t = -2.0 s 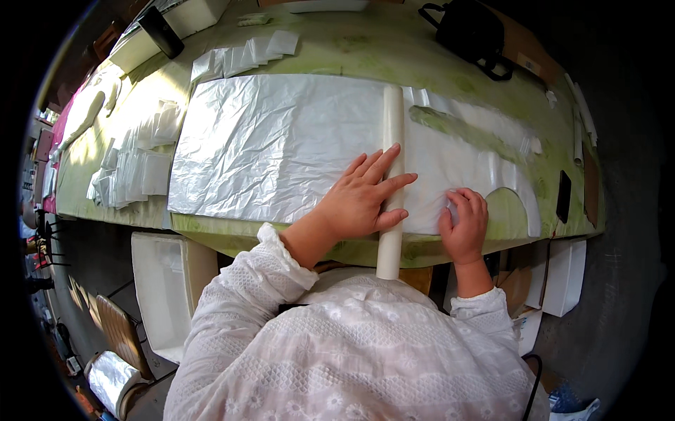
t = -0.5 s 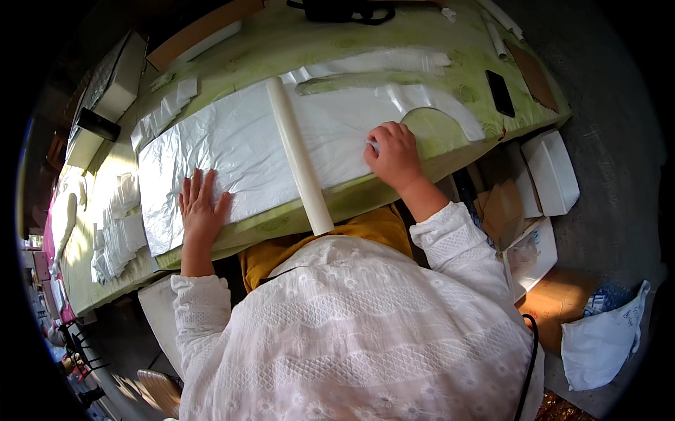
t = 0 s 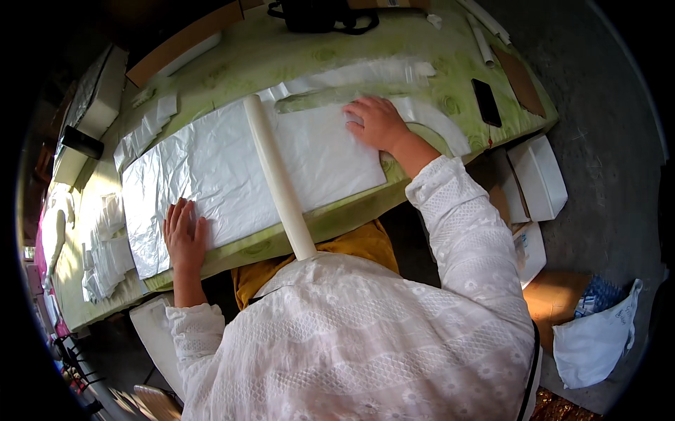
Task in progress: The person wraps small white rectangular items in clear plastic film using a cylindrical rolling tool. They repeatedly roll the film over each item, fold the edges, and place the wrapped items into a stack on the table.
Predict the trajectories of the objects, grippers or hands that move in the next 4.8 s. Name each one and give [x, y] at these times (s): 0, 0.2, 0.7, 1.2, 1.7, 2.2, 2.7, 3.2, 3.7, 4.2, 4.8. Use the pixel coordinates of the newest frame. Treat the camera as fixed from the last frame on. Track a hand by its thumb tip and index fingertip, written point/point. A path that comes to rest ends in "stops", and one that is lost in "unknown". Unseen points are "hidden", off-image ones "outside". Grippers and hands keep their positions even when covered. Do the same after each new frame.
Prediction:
left hand: [199, 219]/[189, 202] [197, 219]/[188, 203] [195, 218]/[188, 203] [200, 218]/[193, 206] [200, 224]/[195, 212] [197, 227]/[193, 215] [197, 225]/[192, 213] [230, 165]/[224, 140] [266, 151]/[263, 125] [282, 101]/[282, 71] [270, 89]/[273, 70]
right hand: [355, 121]/[355, 107] [407, 84]/[409, 85] [371, 180]/[372, 164] [344, 137]/[344, 127] [372, 85]/[361, 66] [367, 106]/[371, 98] [380, 73]/[384, 70] [433, 82]/[436, 84] [463, 61]/[461, 62] [446, 81]/[447, 84] [460, 96]/[460, 96]

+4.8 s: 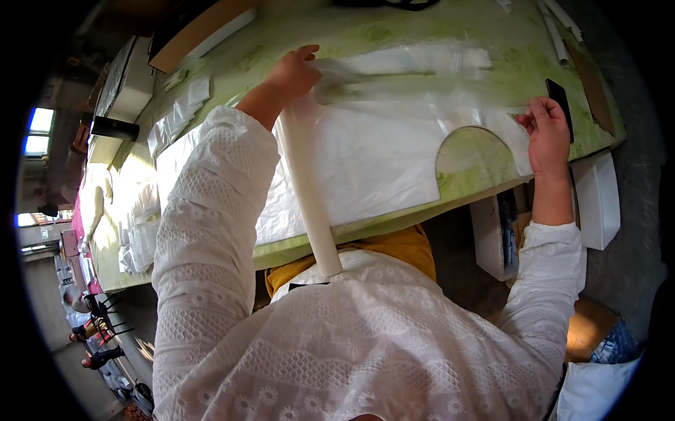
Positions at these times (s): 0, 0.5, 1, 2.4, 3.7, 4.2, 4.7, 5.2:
thin translucent plastic sheet: [301, 168] [313, 166] [293, 168] [292, 168] [299, 164] [319, 159] [324, 154] [328, 161]
left hand: [313, 70]/[317, 48] [331, 76]/[325, 48] [310, 74]/[286, 32] [303, 60]/[268, 19] [304, 43]/[291, 0] [307, 165]/[305, 134] [301, 158]/[301, 135] [304, 154]/[303, 135]
right hand: [534, 101]/[533, 101] [539, 91]/[536, 91] [536, 95]/[534, 94] [517, 77]/[519, 76] [323, 75]/[323, 57] [517, 54]/[517, 38] [483, 59]/[484, 62] [397, 187]/[398, 171]

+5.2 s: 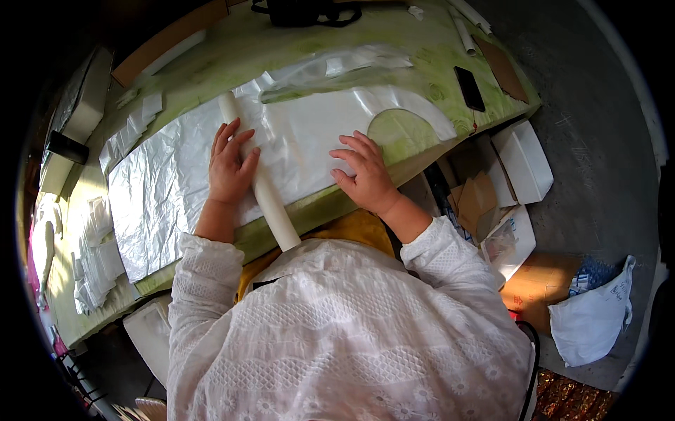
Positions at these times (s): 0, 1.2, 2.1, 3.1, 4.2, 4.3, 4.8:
white cylindrical rolling tube: [257, 174] [262, 176] [259, 170] [259, 170] [232, 184] [227, 187] [225, 189]
thin translucent plastic sheet: [274, 156] [279, 157] [243, 160] [220, 165] [200, 166] [195, 174] [186, 182]
left hand: [253, 152]/[251, 134] [272, 150]/[268, 130] [324, 132]/[318, 135] [167, 176]/[155, 154] [251, 182]/[243, 168] [246, 189]/[239, 175] [245, 195]/[240, 178]
right hand: [339, 169]/[338, 154] [354, 168]/[363, 143] [350, 158]/[354, 140] [319, 149]/[316, 137] [278, 184]/[270, 169] [276, 162]/[268, 142] [213, 172]/[198, 144]

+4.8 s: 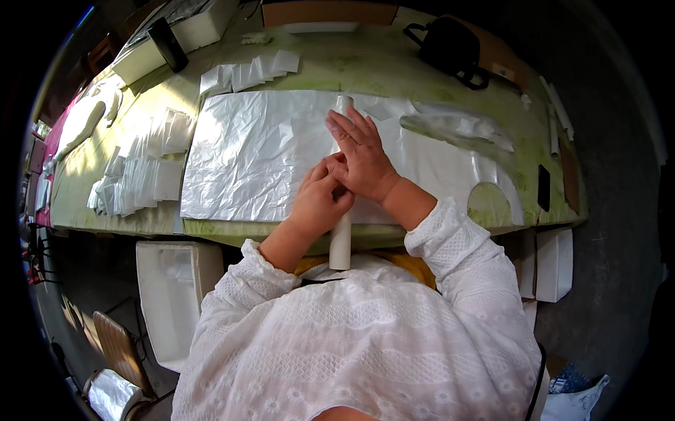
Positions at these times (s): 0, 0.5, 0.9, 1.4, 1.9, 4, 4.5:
white cylindrical rolling tube: [342, 182] [332, 179] [304, 171] [217, 151] [196, 139] [403, 151] [412, 158]
thin translucent plastic sheet: [295, 153] [290, 158] [272, 149] [210, 148] [199, 131] [341, 182] [357, 189]
left hand: [351, 196]/[353, 179] [298, 206]/[305, 199] [335, 204]/[336, 176] [258, 179]/[235, 146] [207, 153]/[185, 134] [337, 250]/[339, 247] [357, 280]/[365, 264]
right hand: [333, 160]/[333, 127] [312, 233]/[300, 210] [309, 268]/[301, 266] [378, 253]/[376, 249] [379, 251]/[378, 249] [434, 199]/[440, 173] [365, 231]/[350, 212]

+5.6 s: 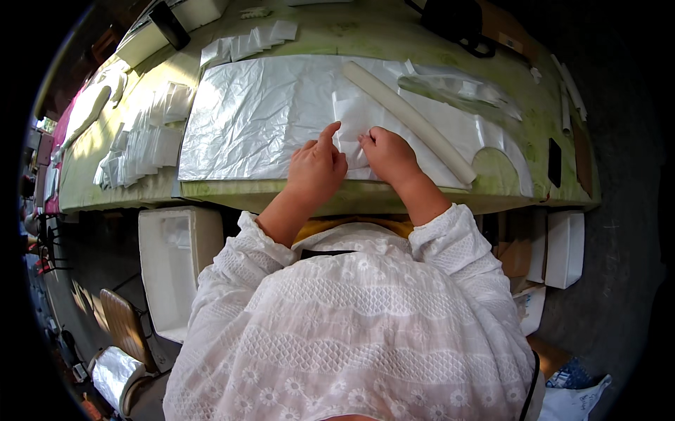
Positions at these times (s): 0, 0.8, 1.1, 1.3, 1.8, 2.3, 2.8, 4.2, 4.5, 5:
white cylindrical rolling tube: [411, 119] [411, 119] [411, 119] [411, 119] [411, 119] [411, 119] [411, 119] [412, 131] stops
thin translucent plastic sheet: [351, 128] [369, 181] [368, 186] [371, 169] [369, 156] [370, 155] [344, 194] hidden hidden hidden
thin translucent plastic sheet: [316, 111] [316, 111] [316, 111] [316, 111] [316, 111] [316, 111] [316, 111] [316, 111] [316, 111] [383, 130]
left hand: [345, 161]/[337, 123] [351, 214]/[378, 181] [350, 196]/[371, 175] [350, 179]/[356, 171] [355, 163]/[351, 155] [373, 177]/[370, 140] [337, 200]/[339, 198] [224, 139]/[228, 125] [384, 168]/[401, 150] [440, 164]/[438, 157]
right hand: [362, 137]/[368, 145] [383, 208]/[385, 193] [388, 197]/[378, 178] [385, 184]/[382, 173] [382, 162]/[390, 166] [378, 160]/[382, 135] [353, 199]/[357, 170] [419, 195]/[431, 171] [433, 181]/[440, 167] [446, 206]/[446, 199]

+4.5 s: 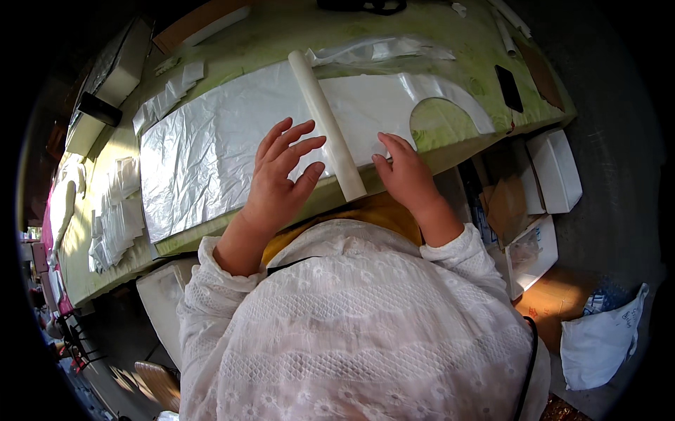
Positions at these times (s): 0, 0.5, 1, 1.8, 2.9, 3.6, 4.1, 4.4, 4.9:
white cylindrical rolling tube: [326, 124] [326, 124] [326, 124] [326, 124] [273, 144] [267, 147] [263, 150] [252, 152] [175, 156]
thin translucent plastic sheet: [285, 121] [290, 131] [293, 130] [270, 133] [244, 138] [243, 140] [228, 146] [218, 149] [174, 151]
left hand: [313, 166]/[320, 142] [382, 137]/[378, 131] [381, 108]/[371, 97] [268, 154]/[263, 122] [286, 162]/[282, 141] [276, 161]/[272, 141] [259, 181]/[258, 169] [260, 146]/[267, 133] [199, 177]/[189, 161]
right hand: [376, 157]/[379, 140] [400, 176]/[398, 169] [384, 111]/[387, 79] [383, 133]/[388, 110] [306, 81]/[315, 63] [318, 96]/[317, 69] [251, 183]/[243, 165] [245, 187]/[237, 178] [304, 225]/[297, 223]

